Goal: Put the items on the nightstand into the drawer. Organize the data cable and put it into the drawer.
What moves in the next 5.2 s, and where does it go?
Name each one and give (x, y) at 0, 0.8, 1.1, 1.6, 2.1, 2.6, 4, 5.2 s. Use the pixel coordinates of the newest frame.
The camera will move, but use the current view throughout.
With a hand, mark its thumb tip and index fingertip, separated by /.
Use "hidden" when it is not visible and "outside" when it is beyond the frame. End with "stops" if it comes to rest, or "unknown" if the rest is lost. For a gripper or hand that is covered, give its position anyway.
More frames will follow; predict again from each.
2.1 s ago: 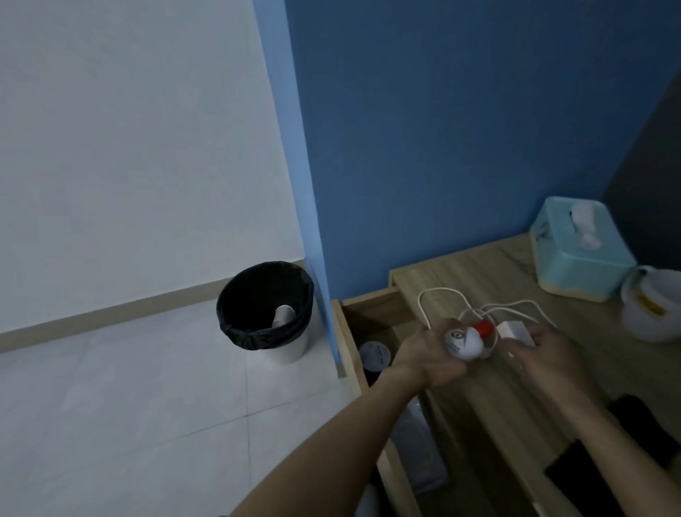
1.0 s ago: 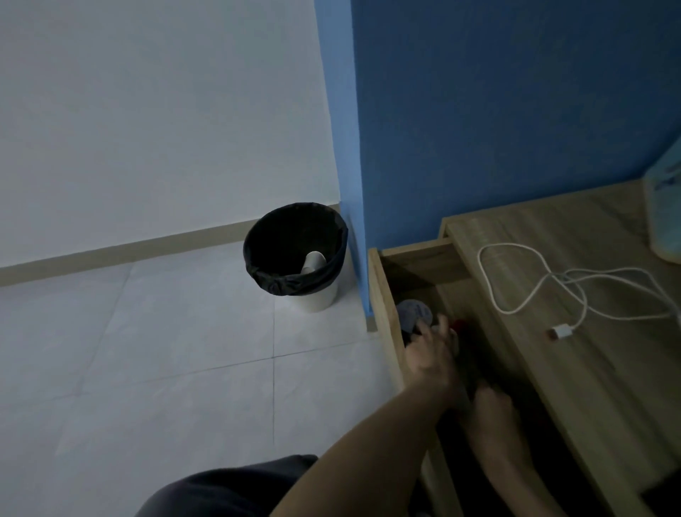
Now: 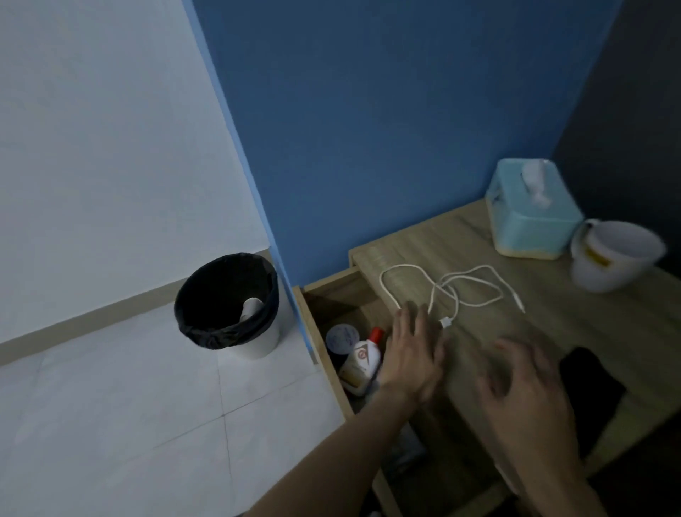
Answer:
flat black pouch: (583, 400) (434, 391) (385, 399) (379, 427) (441, 419) (441, 419) (441, 419) hidden
wooden drawer: (394, 400) (394, 400) (394, 400) (394, 400) (392, 394) (432, 379) hidden hidden
left hand: (450, 333)/(424, 302) (352, 368)/(340, 323) (345, 377)/(331, 331) (346, 371)/(317, 327) (370, 346)/(328, 320) (395, 317)/(362, 304) (382, 339)/(357, 310) unknown
right hand: (480, 385)/(497, 354) (422, 433)/(428, 364) (379, 442)/(381, 378) (367, 432)/(378, 382) (491, 384)/(510, 363) (494, 380)/(511, 356) (490, 326)/(487, 306) unknown

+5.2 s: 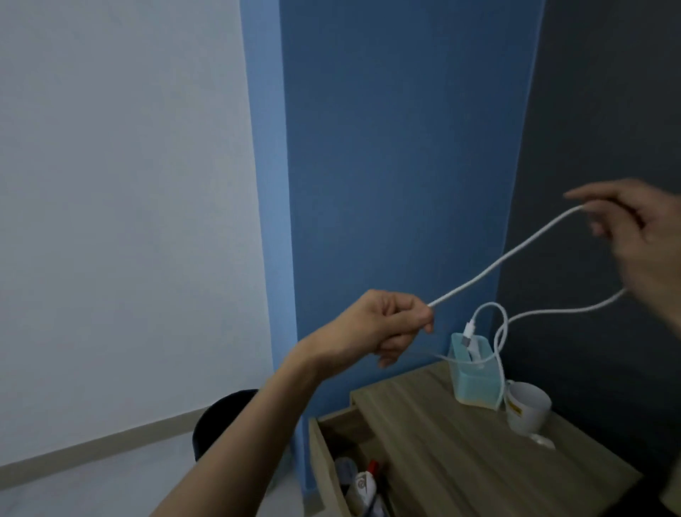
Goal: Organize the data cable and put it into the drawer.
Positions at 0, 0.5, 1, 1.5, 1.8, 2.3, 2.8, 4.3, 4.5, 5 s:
white data cable: (532, 277) (521, 253) (528, 254) (608, 262) (653, 203) outside (447, 169) (436, 168) (475, 192) (500, 204)
left hand: (425, 307)/(427, 330) (362, 231)/(348, 249) (234, 152)/(226, 179) (429, 181)/(447, 235) unknown
right hand: (595, 186)/(566, 195) (638, 177)/(613, 201) outside (614, 33)/(560, 99) outside/(541, 40) outside (493, 182)/(458, 263) unknown

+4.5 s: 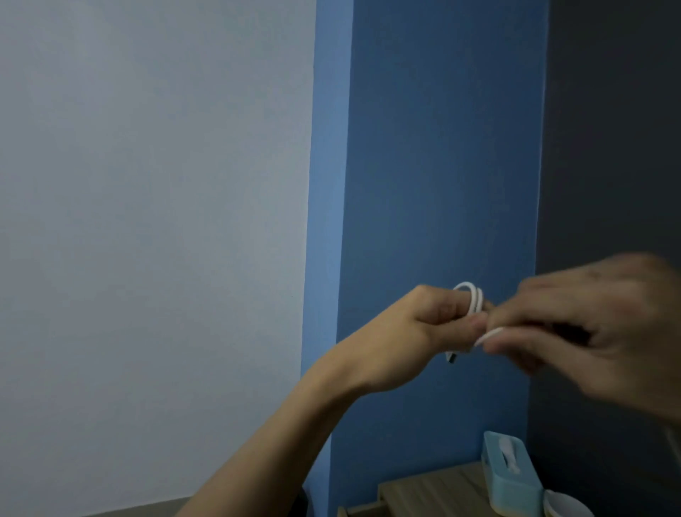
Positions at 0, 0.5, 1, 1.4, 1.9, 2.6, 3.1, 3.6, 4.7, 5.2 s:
white data cable: (471, 318) (481, 326) (423, 324) (470, 374) (421, 307) (450, 366) (419, 314) (455, 369) (469, 359) (475, 373)
left hand: (479, 315)/(500, 343) (506, 320)/(557, 322) (442, 322)/(468, 332) (493, 378)/(527, 417) (441, 311)/(470, 294) (468, 349)/(501, 390) (447, 309)/(469, 303) (466, 371)/(494, 398) (508, 376)/(491, 394) (511, 379)/(516, 421)
right hand: (482, 343)/(496, 361) (465, 299)/(469, 337) (452, 370)/(456, 397) (449, 308)/(456, 294) (421, 391)/(409, 404) (478, 302)/(471, 312) (440, 419)/(402, 409) (486, 347)/(488, 357) (479, 337)/(461, 337) (477, 355)/(458, 355)

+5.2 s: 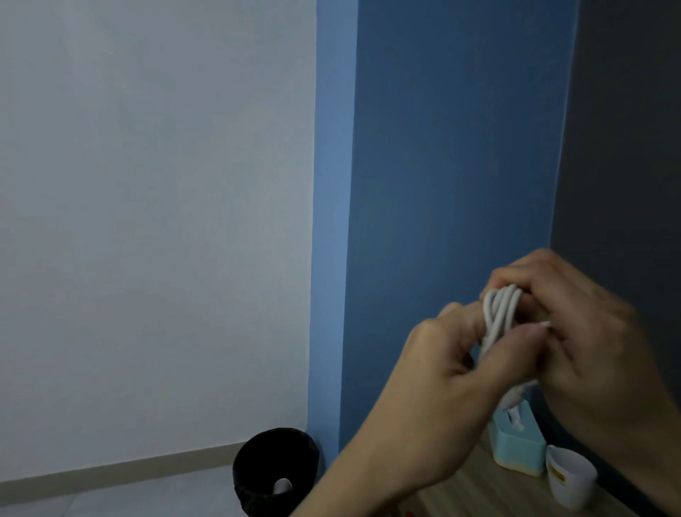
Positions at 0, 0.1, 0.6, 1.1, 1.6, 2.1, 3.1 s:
white data cable: (500, 322) (486, 322) (517, 332) (492, 309) (474, 316) (475, 308) (510, 329)
left hand: (544, 326)/(547, 370) (528, 323)/(529, 376) (528, 325)/(516, 392) (469, 288)/(475, 351) (442, 274)/(455, 336) (446, 268)/(480, 298) (475, 294)/(524, 330)
right hand: (503, 304)/(480, 304) (502, 309)/(458, 298) (555, 260)/(526, 271) (533, 288)/(517, 312) (572, 322)/(542, 304) unknown

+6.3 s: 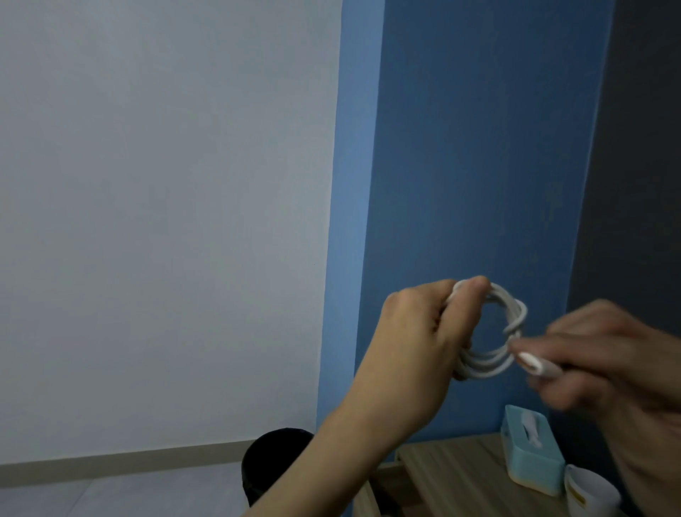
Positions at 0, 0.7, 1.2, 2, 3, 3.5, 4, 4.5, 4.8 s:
white data cable: hidden (492, 330) (495, 333) (485, 324) (472, 327) (482, 333) (481, 336) (490, 329) (489, 332)

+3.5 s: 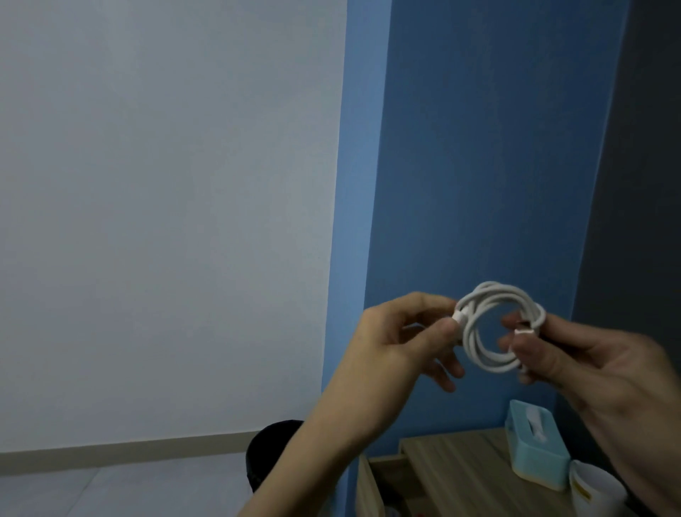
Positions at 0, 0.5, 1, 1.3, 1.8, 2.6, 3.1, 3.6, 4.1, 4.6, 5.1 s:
white data cable: (500, 326) (500, 329) (510, 322) (509, 325) (508, 315) (480, 320) (459, 365) (432, 455) (427, 498) (405, 513) outside
left hand: (457, 315)/(470, 319) (477, 349)/(465, 335) (484, 314)/(486, 310) (481, 314)/(475, 319) (504, 323)/(505, 288) (475, 311)/(466, 311) (443, 359)/(429, 337) (422, 448)/(425, 445) (402, 472)/(416, 497) (383, 504)/(387, 493) (386, 512)/(385, 481)
right hand: (562, 374)/(496, 321) (541, 347)/(491, 330) (563, 349)/(497, 313) (569, 347)/(491, 321) (595, 350)/(511, 309) (510, 328)/(484, 321) (516, 410)/(458, 376) (437, 453)/(431, 459) outside/(426, 503) (410, 513)/outside (403, 516)/outside

